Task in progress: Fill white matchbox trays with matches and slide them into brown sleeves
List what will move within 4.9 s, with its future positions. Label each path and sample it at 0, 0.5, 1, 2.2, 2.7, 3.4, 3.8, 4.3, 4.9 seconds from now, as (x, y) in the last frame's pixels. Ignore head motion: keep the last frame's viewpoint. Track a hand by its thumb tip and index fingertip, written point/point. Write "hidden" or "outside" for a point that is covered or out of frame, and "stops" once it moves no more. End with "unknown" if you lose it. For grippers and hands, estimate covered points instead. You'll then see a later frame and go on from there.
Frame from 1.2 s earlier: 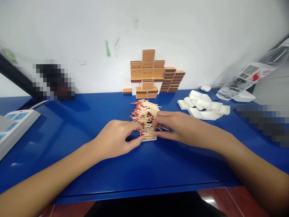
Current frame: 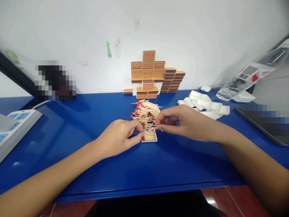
left hand: (140, 134)/(141, 134) (127, 123)/(126, 123) (146, 145)/(142, 133) (145, 143)/(141, 137) stops
right hand: (158, 127)/(158, 130) (160, 118)/(162, 120) (151, 133)/(152, 136) (151, 137)/(152, 138) (149, 137)/(153, 138) (150, 137)/(153, 138) (151, 136)/(151, 138) (148, 139)/(149, 140) (148, 138)/(151, 139)

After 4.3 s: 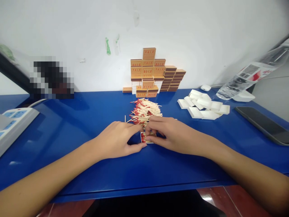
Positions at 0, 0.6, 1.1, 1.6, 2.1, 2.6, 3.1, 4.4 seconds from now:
white matchbox tray: (147, 139) (147, 138) (149, 136) (146, 127) (142, 118) (142, 118) (139, 114) (136, 110)
brown matchbox sleeve: (181, 71) (181, 71) (181, 71) (181, 71) (179, 65) (177, 67) (192, 59) (149, 104)
left hand: (144, 143)/(139, 137) (144, 144)/(139, 137) (144, 142)/(141, 134) (142, 134)/(142, 123) (138, 126)/(136, 117) (138, 126)/(137, 116) (135, 119)/(133, 113) (132, 118)/(131, 108)
right hand: (148, 138)/(149, 139) (148, 137)/(151, 138) (151, 130)/(154, 132) (170, 94)/(173, 98) (175, 63)/(180, 67) (179, 63)/(183, 70) (194, 51)/(193, 61) (151, 99)/(154, 106)

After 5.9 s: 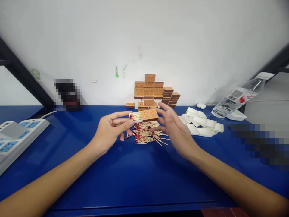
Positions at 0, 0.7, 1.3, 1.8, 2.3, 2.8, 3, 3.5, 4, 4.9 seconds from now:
white matchbox tray: (137, 117) (139, 134) hidden hidden hidden hidden hidden hidden hidden hidden
brown matchbox sleeve: (150, 115) (144, 131) (126, 107) (119, 105) (122, 104) stops
white matchbox tray: hidden hidden hidden hidden hidden hidden hidden (195, 110) (180, 108) (148, 152)
left hand: (137, 123)/(134, 114) (148, 144)/(144, 122) (124, 112)/(121, 104) (118, 107)/(115, 105) (114, 104)/(116, 101) (118, 114)/(122, 111) (120, 116)/(123, 112) (122, 116)/(127, 114) (127, 118)/(129, 116) (145, 157)/(148, 149)
right hand: (162, 114)/(155, 105) (151, 133)/(141, 115) (156, 117)/(152, 104) (165, 111)/(157, 115) (165, 110)/(160, 114) (173, 104)/(173, 109) (175, 106)/(176, 111) (186, 110)/(191, 114) (179, 108)/(178, 109) (173, 134)/(173, 134)

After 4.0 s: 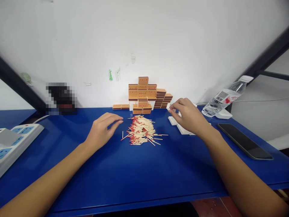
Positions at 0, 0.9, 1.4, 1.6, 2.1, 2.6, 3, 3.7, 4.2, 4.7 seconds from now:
white matchbox tray: (172, 110) (142, 153) (143, 154) (143, 153) (144, 153) (143, 150) (144, 149) (143, 145) (142, 145) (143, 147)
small bunch of matches: hidden hidden hidden hidden (154, 140) (157, 131) (145, 146) (143, 145) (143, 146) (142, 148)
left hand: (121, 122)/(124, 120) (139, 159)/(142, 151) (140, 159)/(143, 151) (140, 159)/(143, 150) (140, 158)/(143, 149) (140, 155)/(143, 146) (141, 154)/(142, 145) (140, 150)/(144, 140) (140, 150)/(145, 140) (141, 153)/(144, 143)
right hand: (170, 110)/(170, 111) (166, 135)/(166, 135) (158, 137)/(160, 135) (158, 147)/(159, 134) (157, 138)/(162, 142) (160, 132)/(166, 135) (156, 144)/(152, 146) (151, 141)/(154, 143) (147, 146)/(150, 146) (143, 148)/(143, 147)

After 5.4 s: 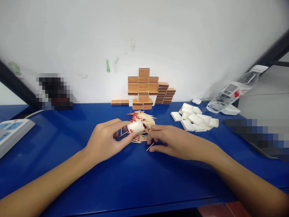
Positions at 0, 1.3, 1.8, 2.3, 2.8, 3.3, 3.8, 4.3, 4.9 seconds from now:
white matchbox tray: (136, 128) (141, 138) (145, 148) (144, 155) (145, 156) (145, 156) (145, 154) stops
small bunch of matches: (136, 129) (141, 141) (145, 151) (144, 158) (145, 159) (145, 159) (145, 157) hidden hidden
left hand: (136, 134)/(134, 125) (139, 144)/(141, 132) (141, 154)/(144, 142) (140, 162)/(141, 153) (141, 163)/(141, 154) (141, 164)/(141, 154) (141, 161)/(141, 152) (141, 156)/(143, 148) (141, 159)/(141, 150)
right hand: (152, 148)/(151, 148) (147, 137)/(145, 139) (161, 130)/(157, 132) (159, 132)/(161, 135) (159, 133)/(162, 137) (155, 139)/(153, 139) (156, 140)/(161, 142) (145, 154)/(146, 152) (148, 151)/(150, 152)

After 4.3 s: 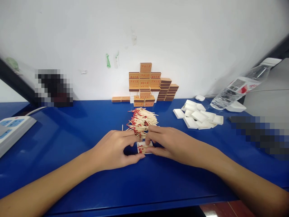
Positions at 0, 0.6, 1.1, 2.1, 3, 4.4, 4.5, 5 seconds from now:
white matchbox tray: (144, 148) (145, 150) (143, 152) (153, 169) (151, 166) (148, 154) (148, 154) (146, 147)
small bunch of matches: hidden hidden hidden hidden hidden (152, 133) (153, 134) (148, 143)
left hand: (142, 154)/(144, 146) (142, 157)/(142, 147) (142, 158)/(141, 151) (148, 181)/(141, 164) (147, 177)/(140, 163) (144, 161)/(139, 153) (144, 161)/(140, 152) (143, 153)/(138, 146)
right hand: (146, 151)/(148, 149) (150, 148)/(152, 150) (143, 152)/(143, 152) (126, 124)/(124, 128) (118, 131)/(124, 132) (156, 133)/(162, 136) (158, 134)/(163, 136) (158, 143)/(164, 144)

